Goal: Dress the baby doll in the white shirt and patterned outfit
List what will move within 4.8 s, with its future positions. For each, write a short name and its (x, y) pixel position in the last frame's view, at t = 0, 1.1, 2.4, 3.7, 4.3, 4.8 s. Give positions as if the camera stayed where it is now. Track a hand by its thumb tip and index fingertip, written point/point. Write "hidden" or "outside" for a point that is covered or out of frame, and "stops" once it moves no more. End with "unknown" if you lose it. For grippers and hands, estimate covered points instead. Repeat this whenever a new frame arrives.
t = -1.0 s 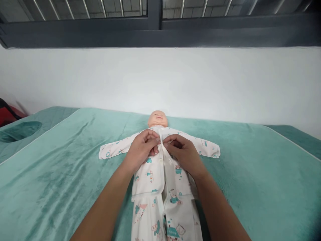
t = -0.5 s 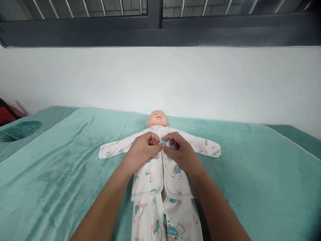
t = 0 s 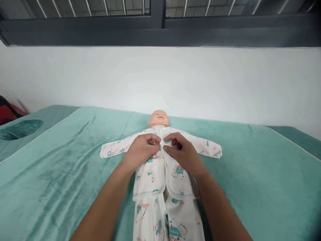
left hand: (158, 148)/(161, 144) (161, 144)/(162, 143) (162, 139)/(163, 140) (156, 136)/(164, 130) (155, 135)/(162, 129) (155, 136)/(162, 132)
right hand: (167, 147)/(166, 142) (167, 145)/(166, 144) (164, 140)/(170, 144) (162, 150)/(166, 154) (165, 138)/(161, 134) (163, 146)/(173, 155)

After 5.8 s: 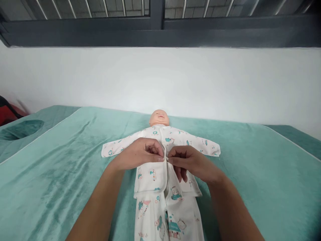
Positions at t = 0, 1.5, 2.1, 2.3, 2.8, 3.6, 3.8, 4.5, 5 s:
left hand: (164, 159)/(162, 159) (163, 159)/(163, 158) (163, 160)/(161, 160) (162, 159)/(161, 162) (164, 162)/(159, 162) (160, 162)/(160, 165) (162, 162)/(160, 168) (159, 164)/(161, 161) (162, 160)/(163, 158)
right hand: (167, 159)/(170, 165) (170, 162)/(169, 160) (168, 161)/(166, 160) (167, 160)/(166, 160) (168, 159)/(165, 160) (169, 158)/(167, 159) (168, 158)/(167, 160) (168, 157)/(166, 158) (168, 157)/(166, 154)

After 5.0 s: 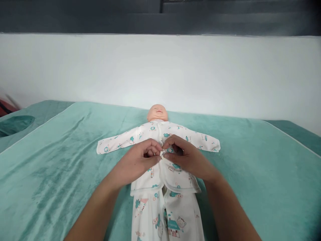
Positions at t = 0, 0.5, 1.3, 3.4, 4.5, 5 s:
left hand: (161, 157)/(162, 155) (154, 143)/(155, 145) (135, 199)/(140, 183) outside unknown
right hand: (167, 153)/(165, 151) (169, 143)/(168, 142) (194, 202)/(188, 189) outside unknown

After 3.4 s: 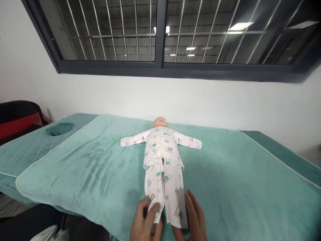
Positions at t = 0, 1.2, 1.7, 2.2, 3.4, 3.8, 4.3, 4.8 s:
baby doll: (162, 153) (162, 153) (163, 151) (164, 145) stops
white patterned baby shirt: (161, 145) (161, 145) (163, 142) (165, 136) stops
crumpled white garment: (49, 234) (49, 234) (49, 234) (49, 234) hidden hidden (213, 146) (221, 164)

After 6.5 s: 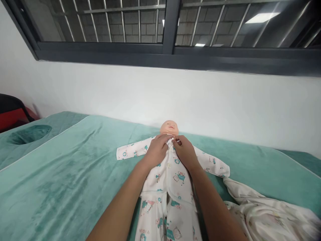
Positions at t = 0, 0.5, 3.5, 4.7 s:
left hand: (165, 145)/(176, 137) (166, 146)/(175, 145) (167, 161)/(174, 162) (171, 164)/(175, 166)
right hand: (175, 140)/(173, 142) (178, 143)/(178, 145) (184, 197)/(184, 206) (177, 167)/(178, 174)

